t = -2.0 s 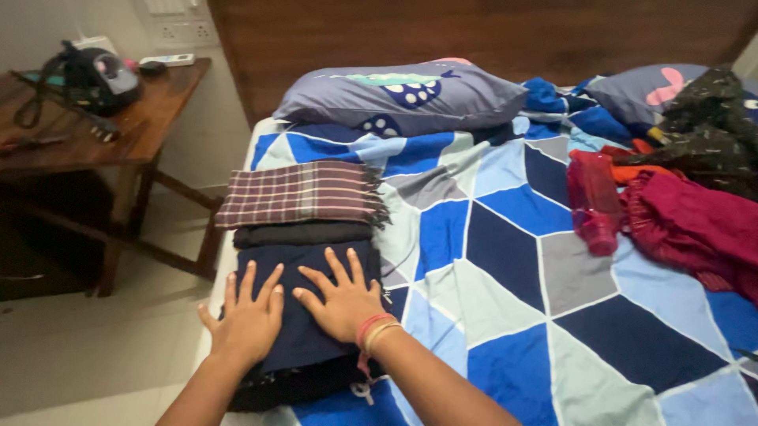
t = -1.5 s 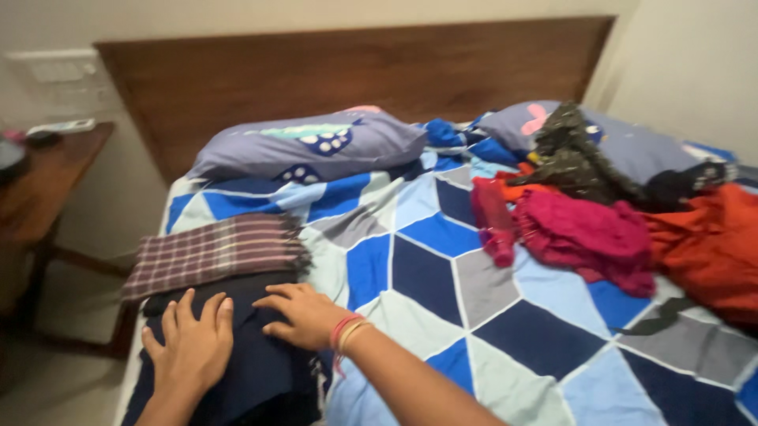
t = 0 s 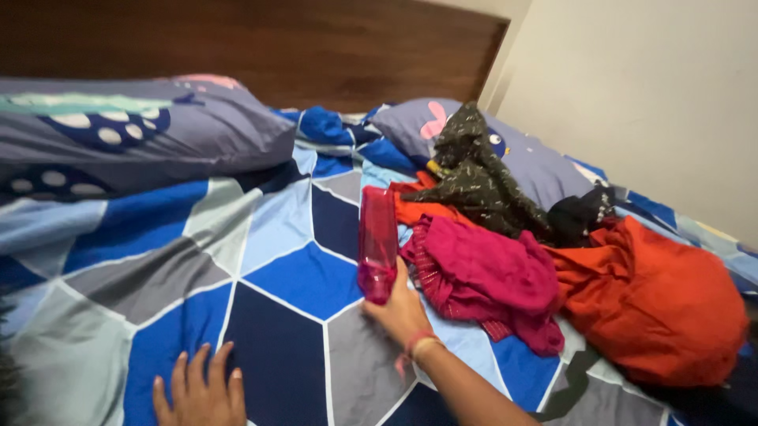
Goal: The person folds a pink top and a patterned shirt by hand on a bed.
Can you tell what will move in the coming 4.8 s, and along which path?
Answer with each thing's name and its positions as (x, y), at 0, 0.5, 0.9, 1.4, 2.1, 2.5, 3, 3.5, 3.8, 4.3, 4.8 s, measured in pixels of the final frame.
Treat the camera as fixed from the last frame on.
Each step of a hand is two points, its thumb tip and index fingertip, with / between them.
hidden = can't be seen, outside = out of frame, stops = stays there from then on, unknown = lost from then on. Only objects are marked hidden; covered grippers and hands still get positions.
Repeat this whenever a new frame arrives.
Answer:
pink top: (488, 279) (488, 279) (483, 271) (485, 351) outside outside outside outside outside outside outside
red plastic water bottle: (378, 243) (359, 201) stops
left hand: (237, 372)/(225, 342) (241, 382)/(235, 365) (247, 393)/(231, 363) (291, 380)/(274, 347) outside (285, 405)/(270, 393) outside outside/(264, 386) outside/(247, 366) outside outside
right hand: (365, 304)/(397, 252) (339, 250)/(350, 202) (436, 276)/(470, 230) (437, 365)/(426, 349) outside/(444, 400) outside/(473, 389) (615, 399)/(584, 358) outside outside outside outside

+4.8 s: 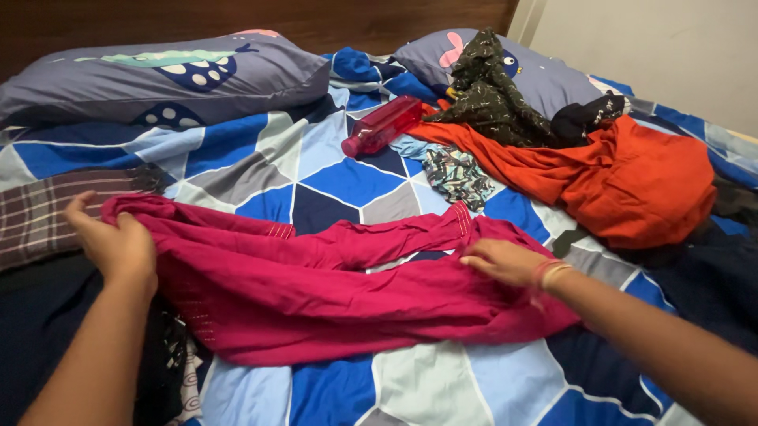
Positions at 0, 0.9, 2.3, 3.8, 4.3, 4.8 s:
pink top: (349, 293) (408, 298) (408, 265) (412, 295) (406, 272) (411, 251)
left hand: (125, 220)/(88, 196) (314, 298)/(317, 256) (209, 290)/(224, 261) (270, 288)/(266, 283) (323, 267)/(315, 253) (289, 252)/(287, 247)
right hand: (465, 268)/(470, 267) (560, 296)/(539, 285) (615, 233)/(597, 215) (550, 232)/(544, 231) (506, 279)/(501, 263) (531, 208)/(527, 212)

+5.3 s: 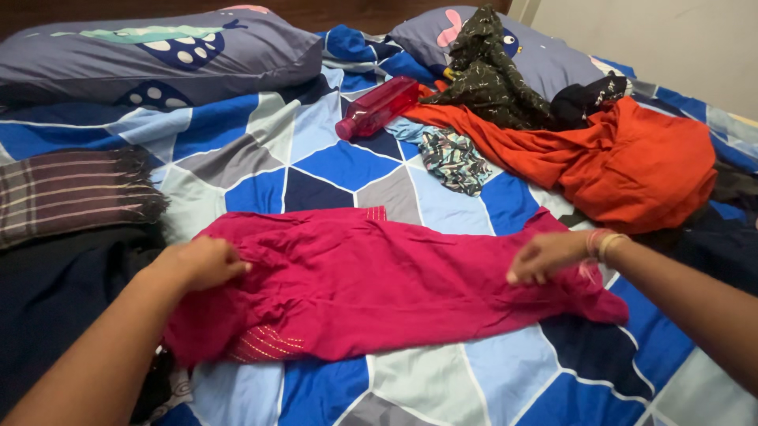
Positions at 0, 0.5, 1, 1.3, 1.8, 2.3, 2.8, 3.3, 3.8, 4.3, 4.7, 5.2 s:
pink top: (391, 284) (383, 280) (386, 245) (390, 260) (382, 212) (366, 217) (377, 249) (384, 248) (391, 234) (385, 249) (377, 220) (371, 218)
left hand: (245, 275)/(235, 274) (317, 290)/(301, 278) (269, 213)/(268, 211) (240, 261)/(247, 221) (215, 195)/(197, 195) (182, 251)/(190, 219) (249, 283)/(224, 271) (273, 272)/(261, 258) (239, 245)/(247, 230) (197, 243)/(194, 236) (170, 178)/(164, 151) (226, 203)/(219, 183)
right hand: (516, 287)/(520, 294) (445, 301)/(458, 293) (483, 213)/(488, 209) (506, 262)/(489, 235) (547, 189)/(551, 182) (591, 180)/(579, 164) (554, 230)/(552, 219) (435, 228)/(426, 218) (522, 156)/(522, 140) (576, 204)/(575, 198) (584, 166)/(582, 168) (575, 158)/(560, 144)

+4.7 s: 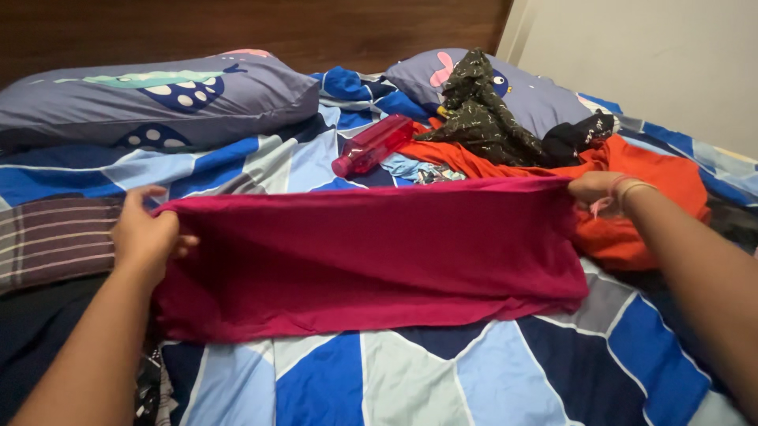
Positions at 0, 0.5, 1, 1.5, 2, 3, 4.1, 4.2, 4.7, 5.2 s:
pink top: (373, 260) (367, 258) (372, 283) (374, 278) (366, 277) (364, 280) (336, 260) (334, 261) (327, 250) (331, 271)
left hand: (165, 222)/(160, 196) (220, 245)/(213, 225) (203, 368)/(214, 313) (221, 321)/(228, 310) (204, 281)/(202, 255) (107, 242)/(76, 240) (82, 240)/(65, 252) (82, 239)/(64, 250) (71, 238)/(71, 242) (98, 236)/(74, 241)
right hand: (578, 203)/(577, 204) (569, 195)/(553, 181) (567, 294)/(544, 264) (506, 319)/(488, 291) (510, 293)/(507, 269) (573, 162)/(555, 156) (531, 255)/(523, 251) (524, 262)/(510, 253) (550, 234)/(546, 232) (529, 254)/(532, 253)

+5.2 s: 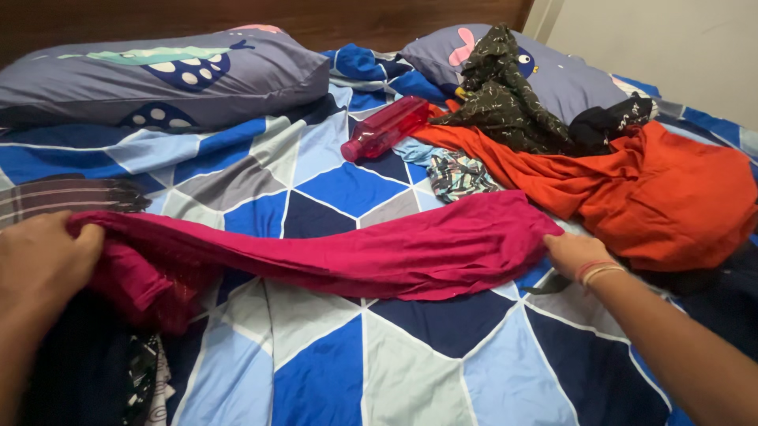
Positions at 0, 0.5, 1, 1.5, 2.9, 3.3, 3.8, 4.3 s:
pink top: (338, 263) (337, 254) (332, 260) (330, 257) (339, 263) (352, 249) (341, 251) (342, 224)
left hand: (95, 221)/(71, 226) (87, 222)/(64, 224) (85, 220)/(64, 227) (88, 228)/(71, 237) (116, 243)/(93, 233) (111, 240)/(85, 230) (107, 239)/(81, 233) (62, 225)/(41, 198)
right hand: (550, 250)/(553, 248) (569, 264)/(567, 248) (544, 262)/(538, 251) (516, 246)/(502, 240) (568, 278)/(551, 269) (546, 175)/(550, 166) (533, 261)/(517, 244) (608, 211)/(614, 189)

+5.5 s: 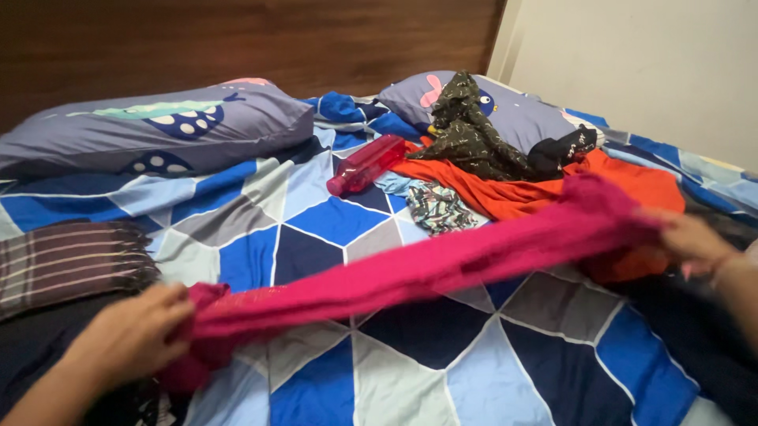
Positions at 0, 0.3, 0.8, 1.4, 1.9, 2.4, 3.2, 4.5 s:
pink top: (403, 272) (401, 333) (408, 327) (396, 330) (391, 322) (387, 321) stops
left hand: (188, 343)/(196, 313) (188, 394)/(212, 363) (232, 391)/(200, 378) (228, 389)/(221, 380) (228, 390)/(215, 382) (205, 392)/(211, 368) (170, 346)/(156, 337) (237, 357)/(236, 315)
right hand: (657, 236)/(627, 214) (645, 309)/(628, 300) (585, 292)/(591, 288) (487, 297)/(485, 292) (514, 322)/(509, 313) (547, 296)/(540, 291) (636, 341)/(615, 323) (596, 316)/(616, 312)

